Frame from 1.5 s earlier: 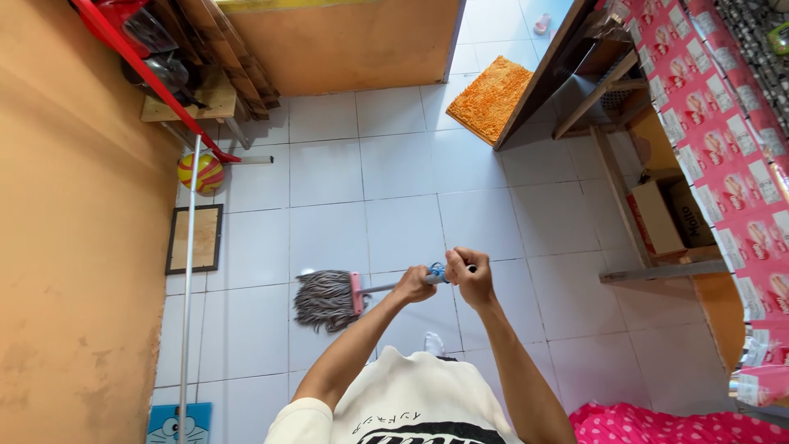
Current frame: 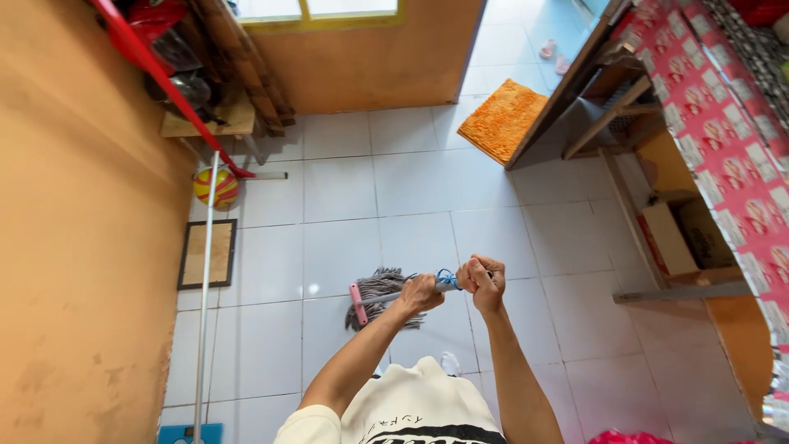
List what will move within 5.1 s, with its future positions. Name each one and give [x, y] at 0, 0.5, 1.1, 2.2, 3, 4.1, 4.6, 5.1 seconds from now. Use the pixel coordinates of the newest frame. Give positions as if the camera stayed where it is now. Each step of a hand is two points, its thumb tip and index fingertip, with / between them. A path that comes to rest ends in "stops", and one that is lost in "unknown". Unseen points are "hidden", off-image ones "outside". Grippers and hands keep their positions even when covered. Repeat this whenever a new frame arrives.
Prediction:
string mop with pink clamp and grey handle: [360, 303] [273, 313] [381, 286] [479, 264] [317, 279] [441, 243] [539, 215] [455, 212]
left hand: [436, 290]/[433, 291] [366, 292]/[366, 297] [444, 280]/[444, 281] [508, 279]/[505, 279] [398, 271]/[395, 274] [485, 251]/[483, 252] [529, 240]/[533, 241] [482, 241]/[480, 240]
right hand: [474, 257]/[480, 280] [386, 260]/[395, 277] [466, 253]/[479, 271] [525, 252]/[539, 272] [428, 240]/[437, 259] [510, 209]/[526, 226] [519, 214]/[530, 224] [492, 202]/[504, 216]

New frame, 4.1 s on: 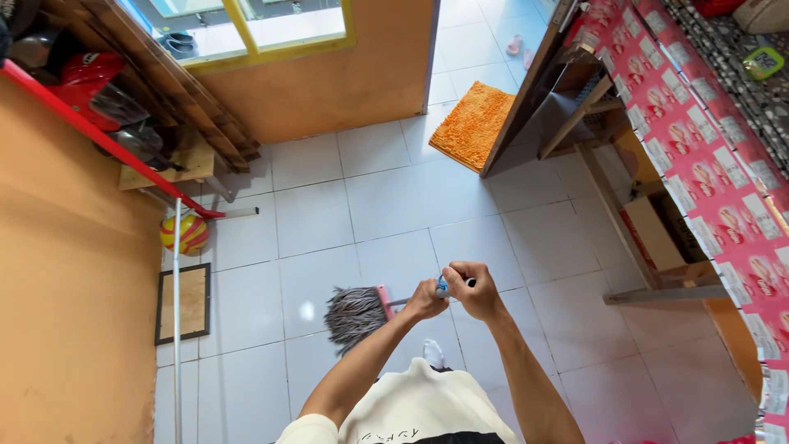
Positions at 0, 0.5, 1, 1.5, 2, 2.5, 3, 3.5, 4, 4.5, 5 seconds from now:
string mop with pink clamp and grey handle: [385, 303] [491, 257] [397, 266] [265, 303] [229, 290] [329, 240] [437, 200] [379, 207] [262, 231] [237, 232] [317, 211]
left hand: [441, 298]/[439, 299] [490, 276]/[495, 277] [435, 288]/[434, 287] [341, 289]/[340, 287] [320, 280]/[320, 280] [394, 244]/[393, 245] [458, 235]/[456, 236] [428, 223]/[428, 224] [335, 234]/[334, 234] [321, 228]/[323, 230] [386, 215]/[389, 214]
right hand: [447, 269]/[465, 289] [458, 273]/[471, 284] [424, 266]/[440, 279] [336, 262]/[351, 274] [314, 253]/[330, 262] [386, 218]/[404, 228] [421, 201]/[435, 210] [428, 186]/[440, 201] [334, 193]/[347, 204] [321, 189]/[332, 200] [382, 171]/[393, 183]

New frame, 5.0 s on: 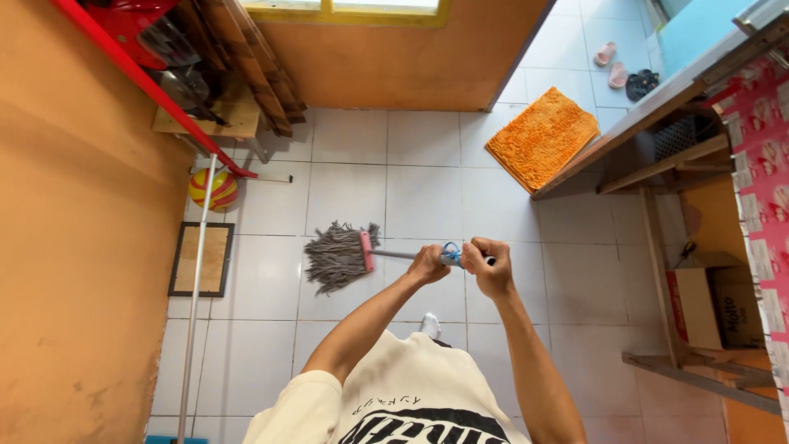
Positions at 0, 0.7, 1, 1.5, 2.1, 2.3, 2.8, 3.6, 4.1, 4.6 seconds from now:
string mop with pink clamp and grey handle: [367, 252] [483, 253] [423, 260] [318, 263] [297, 242] [336, 234] [465, 202] [427, 199] [309, 179] [295, 161]
left hand: [442, 263]/[444, 261] [509, 280]/[502, 279] [470, 276]/[468, 276] [392, 271]/[392, 268] [393, 248]/[393, 249] [417, 242]/[418, 241] [502, 227]/[498, 227] [481, 218]/[479, 219] [382, 197]/[382, 197] [372, 187]/[373, 187]
right hand: [466, 244]/[477, 266] [508, 269]/[517, 285] [488, 268]/[501, 289] [407, 262]/[422, 281] [422, 232]/[434, 249] [448, 219]/[461, 237] [504, 199]/[514, 216] [512, 191]/[519, 210] [406, 164]/[414, 181] [392, 151]/[400, 166]

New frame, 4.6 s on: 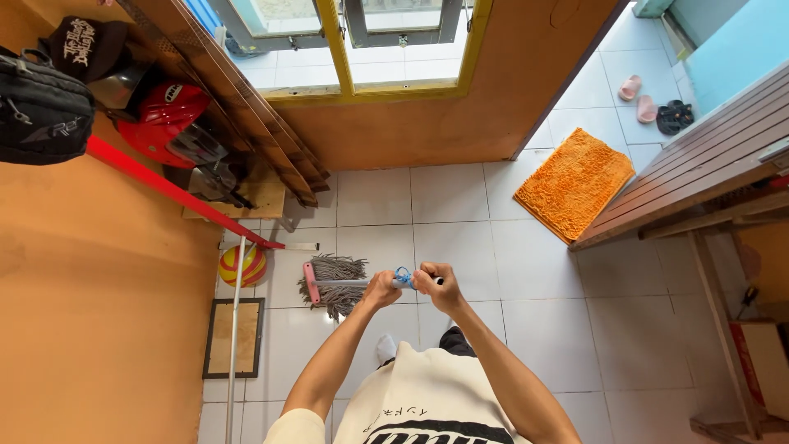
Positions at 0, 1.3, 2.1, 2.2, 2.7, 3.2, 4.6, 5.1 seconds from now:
string mop with pink clamp and grey handle: [313, 282] [523, 206] [366, 213] [352, 211] [335, 204] [429, 168] [395, 129] [328, 135]
left hand: [396, 287]/[396, 286] [536, 247]/[530, 243] [424, 233]/[423, 231] [417, 229]/[414, 224] [410, 218]/[411, 219] [480, 183]/[486, 181] [455, 149]/[452, 152] [407, 163]/[407, 164]
right hand: [416, 271]/[427, 286] [545, 219]/[546, 230] [449, 202]/[462, 221] [442, 198]/[453, 216] [434, 186]/[445, 203] [505, 139]/[518, 155] [488, 97]/[495, 118] [433, 124]/[442, 138]

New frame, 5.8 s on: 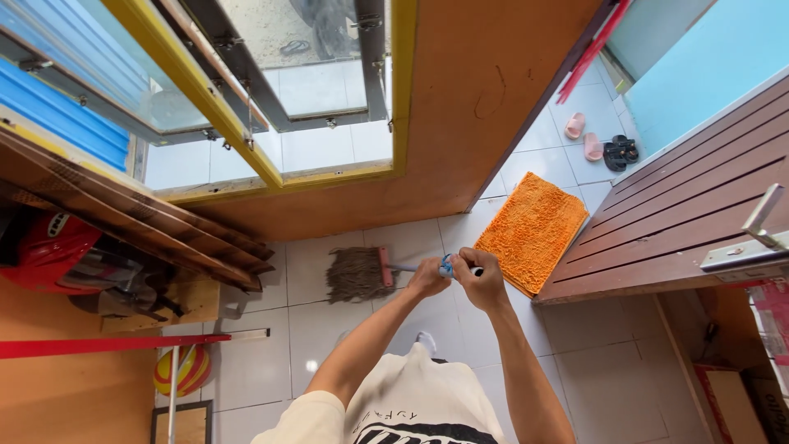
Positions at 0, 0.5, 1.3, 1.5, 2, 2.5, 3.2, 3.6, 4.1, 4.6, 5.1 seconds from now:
string mop with pink clamp and grey handle: [386, 266] [467, 255] [347, 318] [308, 345] [238, 379] [339, 380] [499, 342] [473, 352] [338, 414] [249, 438] [330, 418]
left hand: [447, 273]/[449, 270] [492, 282]/[486, 278] [409, 320]/[407, 316] [385, 335]/[383, 335] [336, 353]/[339, 352] [412, 359]/[414, 355] [524, 345]/[516, 335] [516, 355]/[507, 351] [425, 389]/[424, 388] [352, 403]/[355, 399] [405, 388]/[407, 385]
right hand: [454, 257]/[467, 277] [484, 265]/[494, 275] [419, 315]/[434, 334] [400, 340]/[413, 359] [352, 352]/[363, 370] [436, 363]/[447, 384] [522, 363]/[536, 373] [524, 360]/[532, 378] [459, 402]/[469, 424] [370, 414]/[385, 432] [422, 398]/[436, 420]

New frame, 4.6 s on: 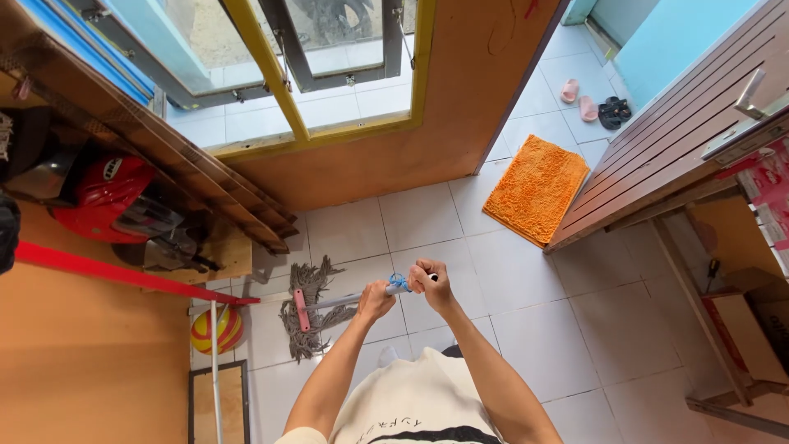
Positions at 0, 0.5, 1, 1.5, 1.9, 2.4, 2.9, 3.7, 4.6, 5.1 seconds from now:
string mop with pink clamp and grey handle: [303, 310] [374, 289] [496, 246] [490, 256] [421, 291] [328, 349] [297, 366] [504, 288] [402, 343] [302, 394]
left hand: [388, 293]/[391, 291] [436, 276]/[437, 275] [528, 257]/[520, 248] [521, 262]/[518, 259] [480, 276]/[475, 275] [413, 320]/[411, 318] [395, 337]/[394, 335] [537, 294]/[532, 286] [467, 332]/[463, 327] [391, 364]/[386, 361]
right hand: [412, 266]/[426, 281] [457, 244]/[472, 260] [516, 232]/[531, 245] [529, 236]/[542, 249] [501, 256]/[513, 271] [438, 302]/[453, 315] [417, 319]/[434, 331] [533, 288]/[549, 297] [487, 327]/[500, 341] [404, 357]/[420, 370]

